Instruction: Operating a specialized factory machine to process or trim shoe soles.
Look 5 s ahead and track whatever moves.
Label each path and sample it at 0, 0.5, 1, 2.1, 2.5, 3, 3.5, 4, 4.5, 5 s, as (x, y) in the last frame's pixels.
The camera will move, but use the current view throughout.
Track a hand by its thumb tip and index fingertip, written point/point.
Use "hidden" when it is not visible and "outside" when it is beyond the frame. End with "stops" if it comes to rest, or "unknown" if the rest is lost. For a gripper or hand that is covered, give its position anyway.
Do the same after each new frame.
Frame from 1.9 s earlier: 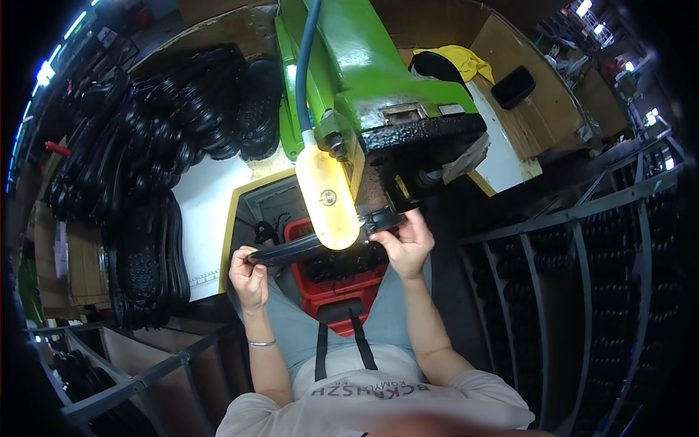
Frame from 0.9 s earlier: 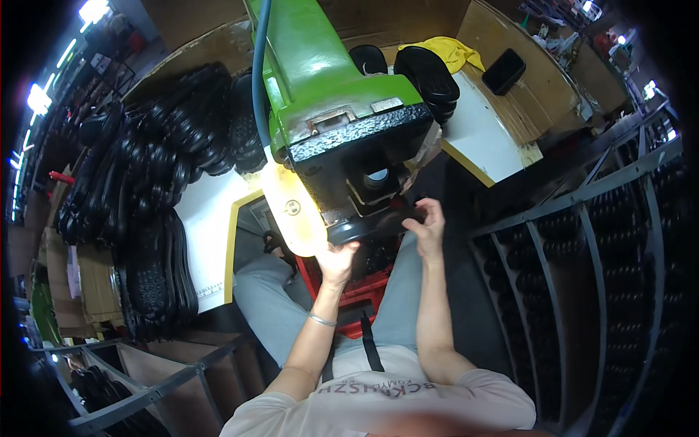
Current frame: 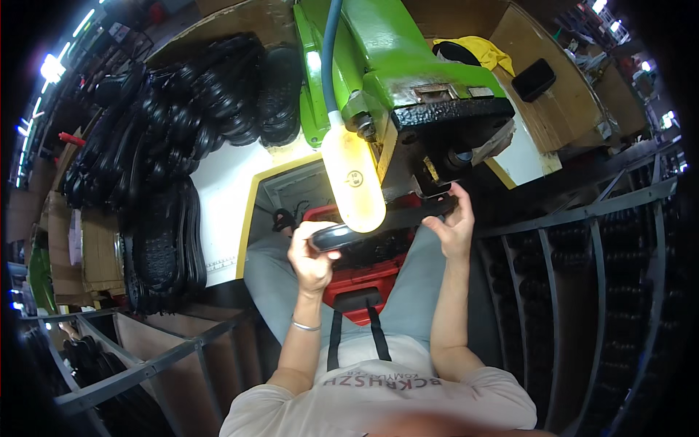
black rubber shoe sole: (384, 221) (432, 204) (434, 211) (415, 60) (417, 47) stops
black rubber shoe sole: (280, 94) (280, 94) hidden (238, 188) (354, 241) (393, 208) (338, 220) (371, 208) (380, 212) (419, 199)
left hand: (342, 254)/(322, 227) (365, 234)/(351, 210) (365, 279)/(351, 268) (209, 222)/(212, 209) (270, 268)/(278, 259) (362, 239)/(330, 215) (292, 247)/(279, 228) (357, 220)/(352, 207) (381, 221)/(370, 210) (375, 220)/(364, 212)
right hand: (423, 219)/(448, 182) (463, 198)/(511, 175) (402, 244)/(434, 201) (422, 67)/(419, 66) (424, 196)/(414, 175) (435, 196)/(468, 165) (375, 215)/(415, 177) (370, 215)/(399, 186) (402, 215)/(404, 200) (458, 195)/(480, 178)

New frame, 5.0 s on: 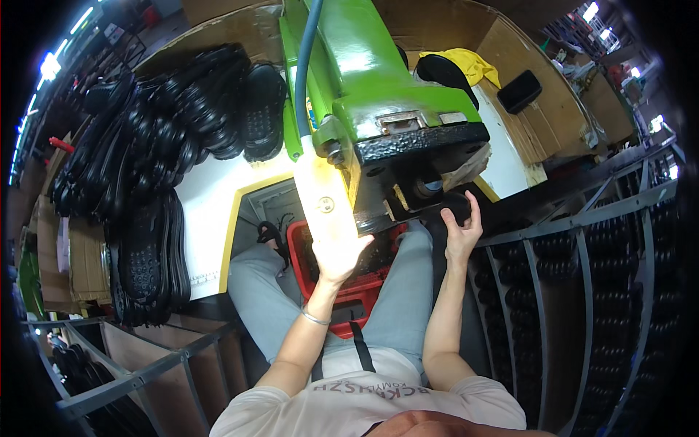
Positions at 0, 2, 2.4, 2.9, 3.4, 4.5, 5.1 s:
black rubber shoe sole: (402, 214) (396, 223) (372, 251) (484, 90) (444, 69) stops
black rubber shoe sole: (263, 110) (263, 110) (263, 110) (259, 114) (223, 237) (314, 242) (353, 231)
left hand: (358, 235)/(347, 227) (344, 247)/(320, 219) (332, 294)/(333, 296) (250, 143)/(245, 137) (176, 270)/(180, 261) (282, 271)/(257, 248) (343, 244)/(331, 231)
right hand: (441, 209)/(464, 192) (437, 220)/(459, 208) (386, 255)/(401, 217) (493, 101)/(489, 94) (450, 128)/(463, 112) (373, 230)/(409, 185) (352, 236)/(381, 210)

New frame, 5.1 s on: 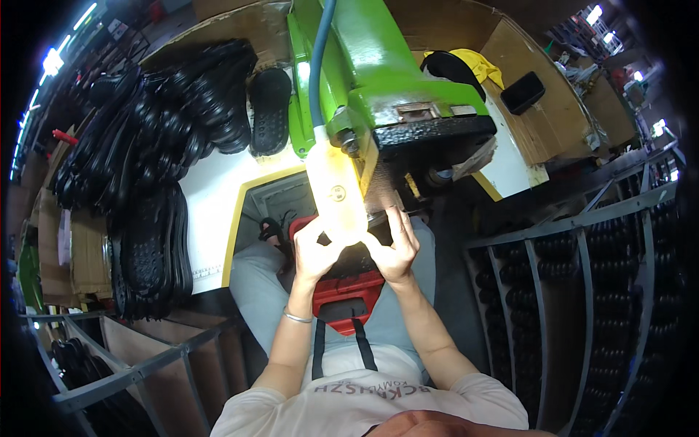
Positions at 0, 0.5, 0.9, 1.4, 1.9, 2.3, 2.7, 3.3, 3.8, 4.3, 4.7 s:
black rubber shoe sole: (360, 224) (371, 230) (371, 221) (388, 218) (361, 222) (324, 232) (406, 216) (342, 226) (360, 224) (381, 221) (401, 215)
left hand: (348, 239)/(337, 226) (372, 243)/(357, 224) (379, 227)/(354, 214) (369, 229)/(344, 211) (302, 242)/(284, 233) (274, 254)/(259, 249) (376, 227)/(350, 213) (321, 248)/(282, 238) (350, 233)/(336, 216) (374, 234)/(352, 219) (349, 239)/(329, 217)
right hand: (358, 230)/(388, 205) (378, 243)/(374, 227) (363, 245)/(357, 226) (423, 224)/(441, 211) (416, 222)/(445, 191) (370, 235)/(394, 210) (458, 219)/(488, 200) (402, 226)/(428, 198) (367, 232)/(384, 208) (398, 223)/(405, 211) (444, 213)/(467, 199)

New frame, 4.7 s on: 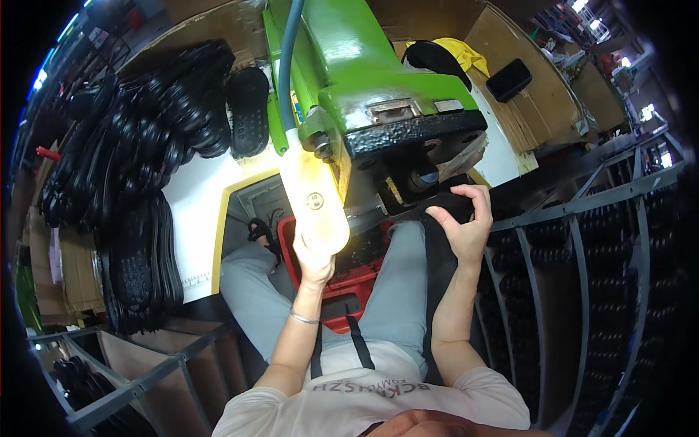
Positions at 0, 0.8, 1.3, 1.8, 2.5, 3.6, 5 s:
black rubber shoe sole: (388, 213) (313, 243) (358, 244) (347, 223) (316, 236) (377, 219) (425, 151)
black rubber shoe sole: (248, 111) (248, 111) (248, 111) (248, 111) (248, 111) (248, 111) (205, 133)
left hand: (337, 238)/(316, 217) (290, 272)/(264, 255) (331, 256)/(315, 241) (310, 240)/(302, 232) (311, 248)/(303, 232) (360, 237)/(331, 216) (217, 191)/(205, 183)
right hand: (433, 207)/(456, 191) (368, 261)/(375, 232) (391, 261)/(401, 227) (372, 226)/(385, 191) (370, 227)/(383, 196) (411, 211)/(422, 196) (420, 190)/(426, 156)

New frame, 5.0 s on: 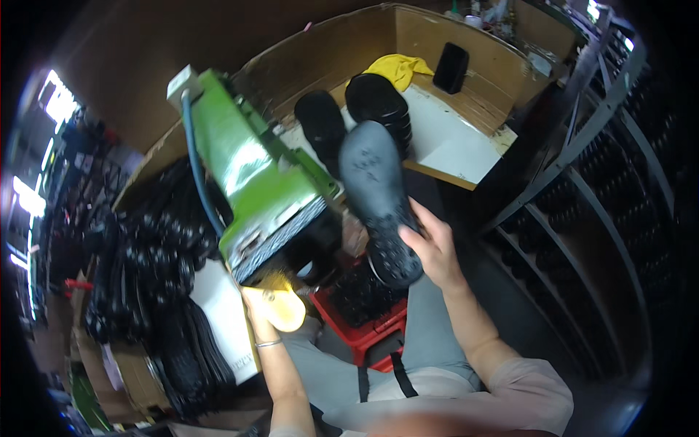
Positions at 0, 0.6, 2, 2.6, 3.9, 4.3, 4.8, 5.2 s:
black rubber shoe sole: (379, 202) (352, 112) hidden (334, 108) stops
black rubber shoe sole: (226, 224) hidden (323, 290) (370, 268) (329, 291) (360, 272) (376, 260) (321, 300)
left hand: (252, 272)/(239, 267) (301, 294)/(288, 293) (318, 316)/(304, 307) (367, 276)/(355, 269) (324, 309)/(311, 299) (372, 279)/(350, 268) (361, 287)/(332, 273) (290, 331)/(272, 318)
right hand: (403, 229)/(402, 195) (365, 111)/(365, 113) (356, 275)/(372, 240) (385, 267)/(380, 250) (359, 281)/(366, 257) (378, 266)/(377, 242) (433, 228)/(452, 214) (364, 278)/(378, 258)

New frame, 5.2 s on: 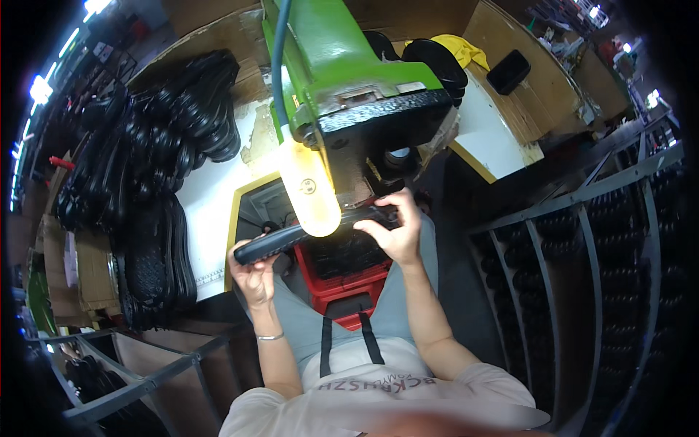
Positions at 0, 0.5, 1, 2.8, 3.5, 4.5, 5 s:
black rubber shoe sole: (317, 229) (327, 249) (507, 147) (484, 126) stops
black rubber shoe sole: hidden hidden hidden (387, 210) (318, 227) (377, 207) (375, 206)
left hand: (262, 262)/(245, 244) (293, 293)/(292, 289) (376, 295)/(384, 291) (350, 245)/(323, 224) (271, 252)/(259, 240) (362, 222)/(348, 212) (322, 228)/(302, 219)
right hand: (359, 222)/(380, 205) (364, 253)/(371, 238) (503, 165)/(511, 146) (435, 198)/(461, 168) (354, 221)/(385, 181) (397, 217)/(408, 199) (422, 203)/(451, 173)

